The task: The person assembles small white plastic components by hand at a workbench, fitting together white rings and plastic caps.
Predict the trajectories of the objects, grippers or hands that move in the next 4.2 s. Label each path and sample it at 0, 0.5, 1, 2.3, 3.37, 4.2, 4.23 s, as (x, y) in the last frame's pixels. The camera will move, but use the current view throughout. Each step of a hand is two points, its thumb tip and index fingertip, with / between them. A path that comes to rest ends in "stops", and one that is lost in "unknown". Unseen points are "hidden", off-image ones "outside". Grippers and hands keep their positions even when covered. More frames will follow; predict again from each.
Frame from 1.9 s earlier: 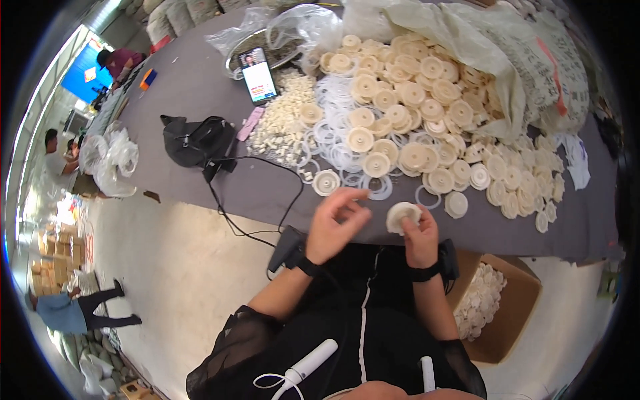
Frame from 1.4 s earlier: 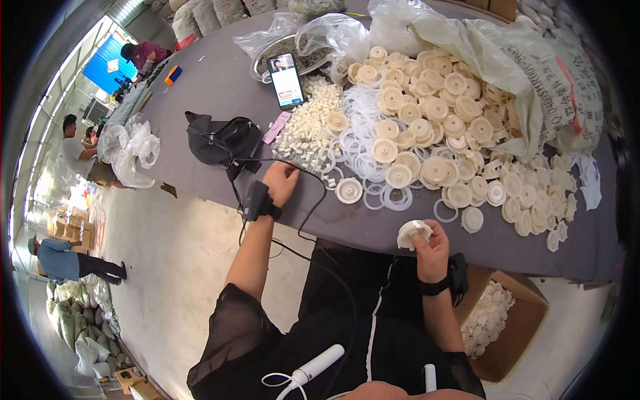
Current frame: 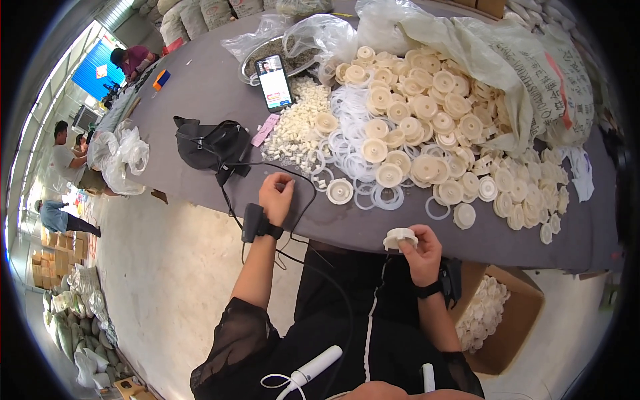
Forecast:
cream plastic cap: (400, 238) (392, 234) (379, 248) (385, 258) (385, 265) stops
left hand: (291, 181)/(289, 180) (280, 182)/(278, 180) (348, 218)/(353, 211) (372, 255)/(383, 249) (380, 270)/(390, 248) (380, 272)/(385, 257) (380, 272)/(385, 258)
right hand: (400, 243)/(405, 232) (393, 239)/(398, 228) (388, 250)/(388, 239) (391, 263)/(390, 250) (391, 265)/(397, 257) stops

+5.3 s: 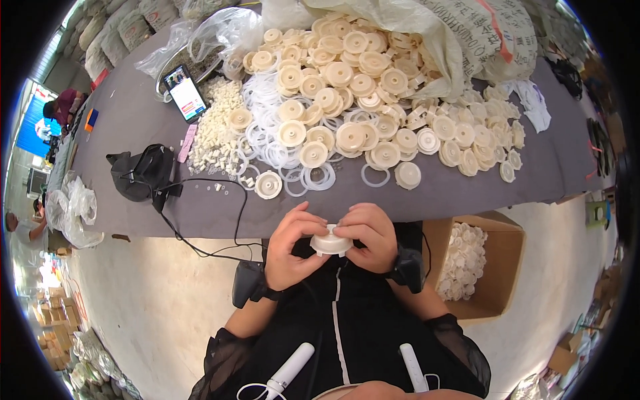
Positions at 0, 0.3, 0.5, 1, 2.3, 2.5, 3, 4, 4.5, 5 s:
cream plastic cap: (331, 243) (346, 215) (406, 137) (417, 151) stops
left hand: (329, 252)/(326, 234) (335, 241)/(325, 215) (333, 235)/(324, 207) (302, 202)/(300, 192) (324, 180)/(322, 176) (311, 172)/(310, 164) (324, 184)/(326, 175) (250, 186)/(250, 179) (274, 185)/(272, 177) (328, 195)/(329, 182)
right hand: (339, 239)/(338, 231) (355, 218)/(358, 202) (402, 163)/(417, 142) (378, 187)/(379, 169) unknown

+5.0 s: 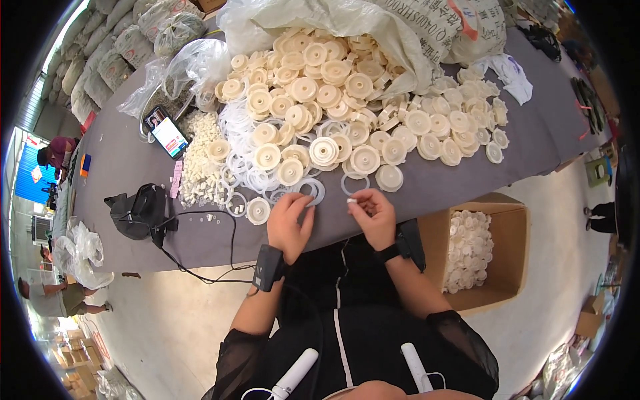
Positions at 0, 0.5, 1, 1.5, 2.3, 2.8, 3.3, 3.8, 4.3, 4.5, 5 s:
small white plastic plug: (352, 201) (342, 207) (347, 207) (346, 207) (347, 205) (346, 203) (323, 193) hidden hidden hidden (325, 185)
small metal spring: hidden hidden hidden hidden hidden (282, 181) (311, 192) (310, 189) (310, 184) (311, 185) (305, 187)
left hand: (312, 210)/(310, 197) (311, 207)/(307, 201) (293, 209)/(293, 202) (321, 190)/(317, 181) (315, 203)/(312, 193) (277, 183)/(275, 178) (304, 199)/(302, 190) (315, 195)/(312, 181) (295, 184)/(302, 207) (295, 184)/(309, 204) (308, 195)/(304, 184)
right hand: (348, 205)/(349, 199) (341, 211)/(340, 204) (346, 212)/(343, 204) (345, 212)/(343, 203) (346, 210)/(344, 202) (347, 207)/(344, 200) (316, 200)/(316, 186) (317, 190)/(316, 185) (326, 184)/(325, 175) (322, 186)/(321, 176) (322, 192)/(321, 181)

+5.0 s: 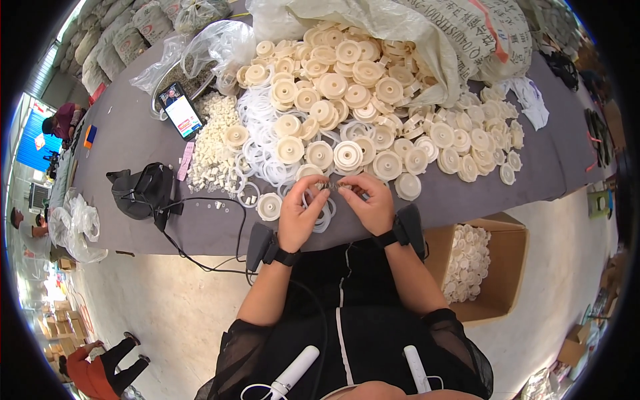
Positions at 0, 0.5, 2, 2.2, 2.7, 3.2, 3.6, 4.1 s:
cream plastic cap: hidden hidden hidden hidden hidden hidden (323, 114) (319, 139)
small white plastic plug: (345, 186) hidden (334, 203) (336, 206) (340, 208) (355, 198) (356, 197) (361, 192)
small metal spring: (325, 185) hidden (329, 202) (329, 205) (336, 207) hidden hidden hidden
translucent white ring: (316, 204) (309, 226) hidden hidden hidden hidden hidden hidden
left hand: (327, 194)/(324, 183) (314, 188)/(318, 215) (325, 207)/(326, 197) (327, 209)/(324, 190) (333, 208)/(331, 190) (292, 192)/(290, 176) (325, 120)/(314, 101) (328, 151)/(316, 121)
right hand: (341, 192)/(342, 182) (351, 186)/(351, 175) (341, 204)/(335, 196) (342, 208)/(335, 200) (345, 210)/(339, 200) (359, 199)/(353, 191) (357, 203)/(354, 191) (362, 198)/(360, 185)

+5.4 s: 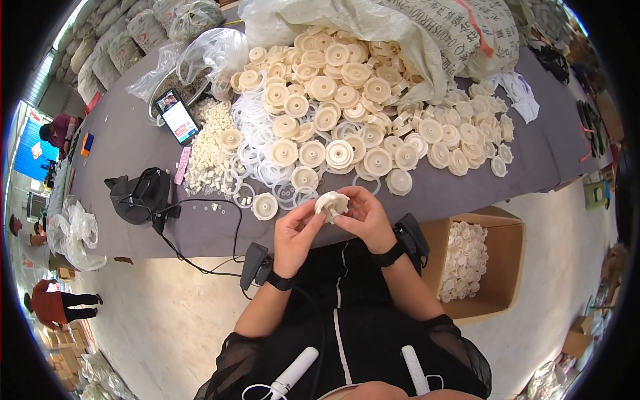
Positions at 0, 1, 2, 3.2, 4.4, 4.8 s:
cream plastic cap: (331, 205) (341, 210) (334, 206) (332, 205) (333, 194) (315, 185)
small white plastic plug: hidden hidden (334, 214) (335, 212) (347, 211) (347, 211)
left hand: (322, 216)/(322, 199) (332, 224)/(335, 204) (324, 216)/(327, 200) (325, 219)/(324, 200) (325, 204)/(328, 186) (320, 195)/(318, 172)
right hand: (337, 216)/(342, 191) (341, 221)/(341, 202) (337, 216)/(347, 191) (340, 220)/(340, 207) (353, 203)/(355, 195) (349, 202)/(349, 196)

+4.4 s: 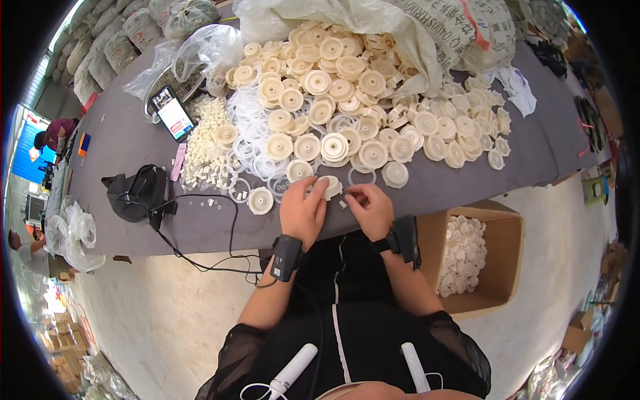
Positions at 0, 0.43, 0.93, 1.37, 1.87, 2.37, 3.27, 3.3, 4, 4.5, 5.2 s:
cream plastic cap: (329, 187) (310, 179) (310, 176) (310, 176) (304, 163) (319, 162) (319, 162) (319, 162) (319, 162) (319, 167) (331, 197)
small white plastic plug: (343, 204) (343, 204) (343, 200) (337, 205) (364, 191) (349, 196) (344, 205) (345, 206) (344, 205) (358, 194) (335, 206)
small metal spring: hidden hidden hidden (331, 206) hidden hidden (335, 206) (335, 206) (341, 205) (353, 191) hidden
left hand: (321, 198)/(324, 180) (315, 189)/(313, 165) (325, 199)/(328, 188) (328, 208)/(329, 199) (320, 193)/(323, 176) (327, 197)/(330, 188) (330, 209)/(331, 201) (331, 209)/(332, 201) (337, 208)/(333, 194) (318, 176)/(314, 163) (326, 209)/(321, 185)
right hand: (350, 196)/(352, 188) (346, 195)/(345, 189) (342, 206)/(342, 195) (343, 203)/(340, 200) (370, 186)/(363, 185) (357, 190)/(353, 189) (350, 199)/(348, 199) (349, 200)/(347, 200) (347, 203)/(343, 200) (363, 198)/(357, 189) (341, 211)/(336, 201)

